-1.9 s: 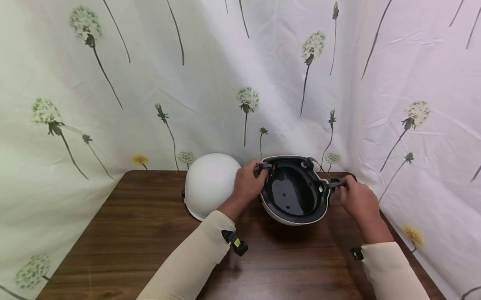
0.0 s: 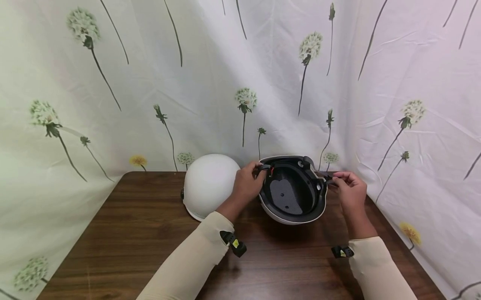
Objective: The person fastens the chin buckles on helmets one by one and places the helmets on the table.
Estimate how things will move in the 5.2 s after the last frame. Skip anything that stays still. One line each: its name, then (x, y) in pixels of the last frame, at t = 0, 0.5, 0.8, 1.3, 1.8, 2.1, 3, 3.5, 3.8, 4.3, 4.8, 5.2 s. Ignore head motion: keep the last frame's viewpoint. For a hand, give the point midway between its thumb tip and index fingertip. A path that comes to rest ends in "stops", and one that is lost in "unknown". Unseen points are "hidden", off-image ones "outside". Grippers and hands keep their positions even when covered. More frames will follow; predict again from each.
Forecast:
right hand: (322, 176) (324, 175) (324, 168) (317, 171) (315, 171) (315, 170) (313, 174) (310, 172) (309, 172) (303, 172) (294, 164) (287, 167)

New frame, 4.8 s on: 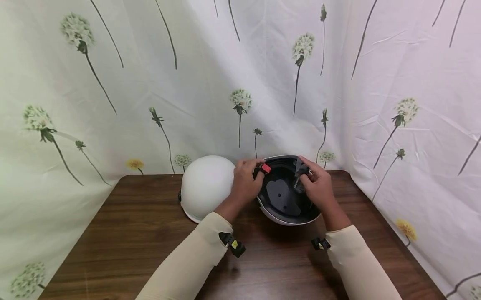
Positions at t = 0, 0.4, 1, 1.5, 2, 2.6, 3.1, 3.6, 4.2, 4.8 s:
left hand: (254, 166) (253, 170) (256, 174) (260, 176) (263, 175) (262, 172) (261, 174) (261, 176) stops
right hand: (290, 164) (282, 167) (272, 171) (269, 172) (271, 171) (269, 172) (268, 173) (268, 176) stops

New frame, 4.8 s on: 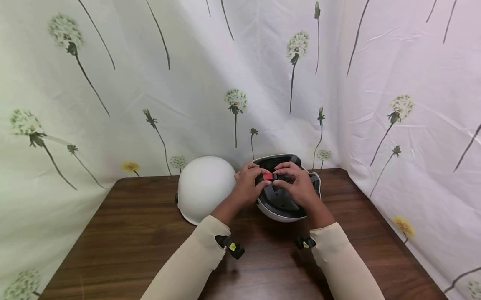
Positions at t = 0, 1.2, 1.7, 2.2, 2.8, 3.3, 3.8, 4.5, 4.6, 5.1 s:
left hand: (260, 179) (259, 177) (258, 178) (257, 178) (256, 180) (254, 182) (253, 182) (254, 185) (255, 185) (262, 190)
right hand: (264, 178) (266, 175) (268, 175) (276, 179) (284, 178) (288, 181) (289, 182) (296, 181) (298, 179) (299, 178)

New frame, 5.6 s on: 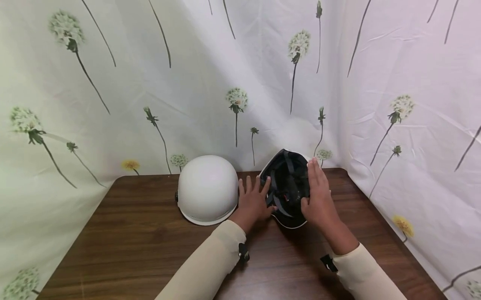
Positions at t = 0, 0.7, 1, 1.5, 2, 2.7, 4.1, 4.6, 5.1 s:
white helmet with chin strap: (289, 187) (291, 186) (292, 185) (292, 185) (293, 185) (295, 186) (301, 173) (299, 180) (292, 185)
left hand: (264, 192) (263, 192) (261, 186) (277, 159) (287, 153) (288, 155) (270, 160) (268, 170) (265, 175)
right hand: (299, 179) (300, 183) (301, 183) (302, 183) (302, 183) (310, 176) (303, 171) (294, 178) (279, 181)

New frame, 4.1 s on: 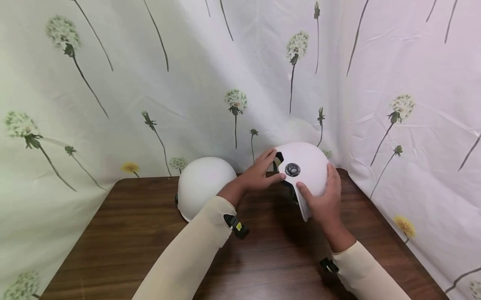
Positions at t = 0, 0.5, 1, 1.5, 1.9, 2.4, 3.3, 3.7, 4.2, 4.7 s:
white helmet with chin strap: (302, 175) (300, 181) (293, 187) (286, 191) (286, 192) (285, 191) (278, 190) stops
left hand: (270, 162) (268, 172) (265, 177) (265, 180) (266, 181) (273, 184) unknown
right hand: (304, 173) (295, 179) (280, 183) (271, 197) (281, 192) (280, 193) unknown

